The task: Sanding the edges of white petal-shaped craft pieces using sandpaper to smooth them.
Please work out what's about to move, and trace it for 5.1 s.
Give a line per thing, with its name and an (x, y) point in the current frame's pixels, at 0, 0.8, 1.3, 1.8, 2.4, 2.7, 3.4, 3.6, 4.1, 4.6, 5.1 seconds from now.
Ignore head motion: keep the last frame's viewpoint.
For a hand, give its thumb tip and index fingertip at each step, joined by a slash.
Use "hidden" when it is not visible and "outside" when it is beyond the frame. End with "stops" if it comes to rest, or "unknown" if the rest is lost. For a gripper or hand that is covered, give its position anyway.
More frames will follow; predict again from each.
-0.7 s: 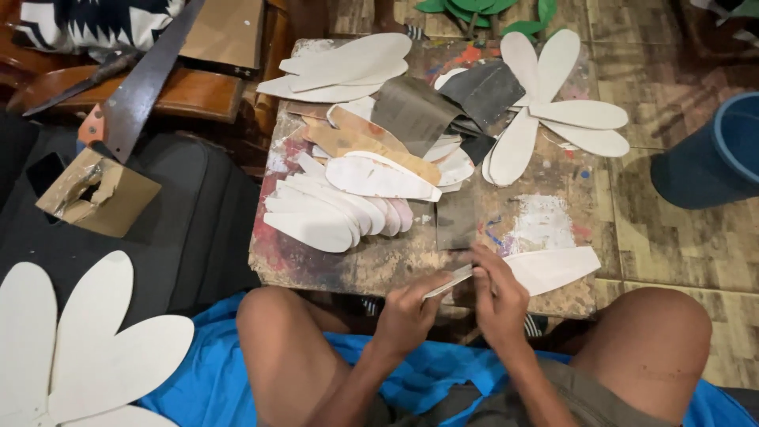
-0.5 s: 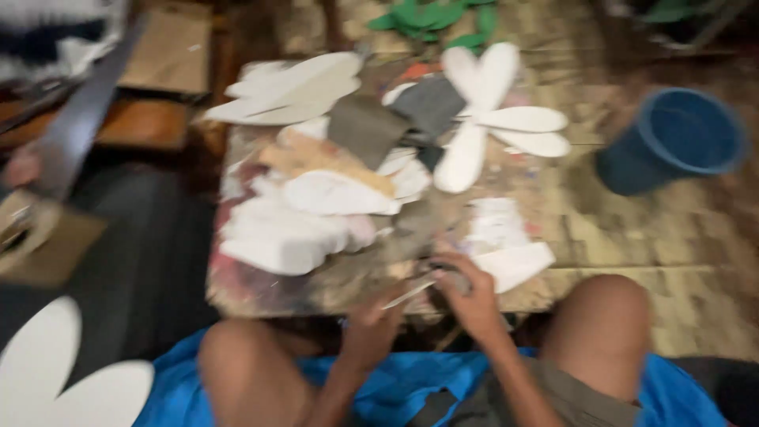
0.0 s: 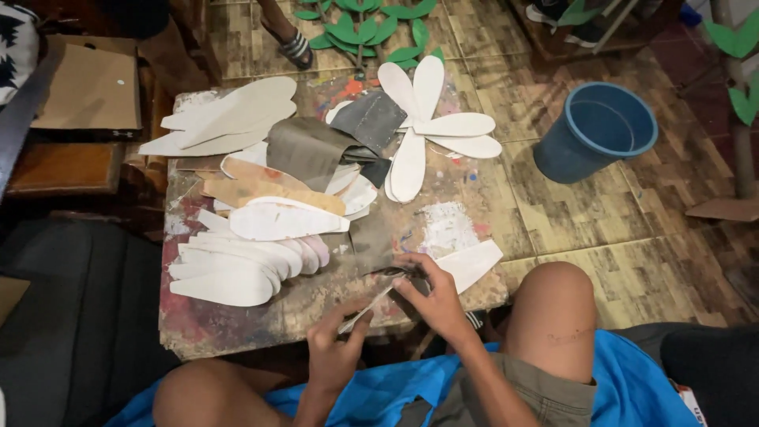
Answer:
white petal-shaped piece: (368, 307) (364, 317) (358, 326) (368, 325) (394, 295) (405, 281) (422, 279) (422, 279) (436, 275) (419, 266) (433, 264)
small folded black sandpaper: (410, 286) (393, 291) (373, 316) (384, 309) (402, 283) (416, 284) (441, 278) (449, 277) (468, 273) (433, 280) (462, 247)
left hand: (369, 319)/(365, 305) (372, 324)/(378, 302) (365, 332)/(364, 310) (374, 333)/(378, 307) (388, 310)/(392, 302) (394, 299)/(395, 291) (413, 298)/(414, 283) (414, 295)/(413, 301) (425, 284)/(422, 268) (410, 278)/(407, 279) (434, 270)/(424, 262)
right hand: (397, 285)/(398, 262) (398, 310)/(397, 288) (372, 321)/(362, 289) (397, 319)/(378, 281) (406, 304)/(401, 270) (419, 298)/(409, 256) (436, 296)/(429, 263) (440, 300)/(431, 263) (468, 283)/(460, 255) (441, 284)/(430, 250) (474, 260)/(462, 229)

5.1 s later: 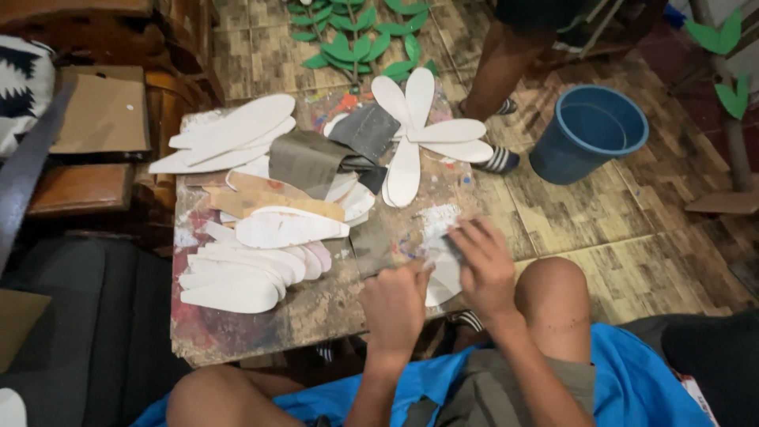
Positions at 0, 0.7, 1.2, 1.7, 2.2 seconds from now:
white petal-shaped piece: (427, 264) (408, 263) (429, 261) (382, 265) (383, 293)
small folded black sandpaper: (453, 247) (439, 267) (461, 250) (430, 270) (409, 272)
left hand: (427, 270)/(418, 263) (414, 283)/(410, 278) (424, 280)/(419, 257) (376, 306)/(370, 277) (374, 324)/(371, 315)
right hand: (466, 259)/(451, 229) (443, 283)/(423, 266) (459, 248)/(446, 232) (429, 262)/(418, 265) (395, 276)/(401, 276)

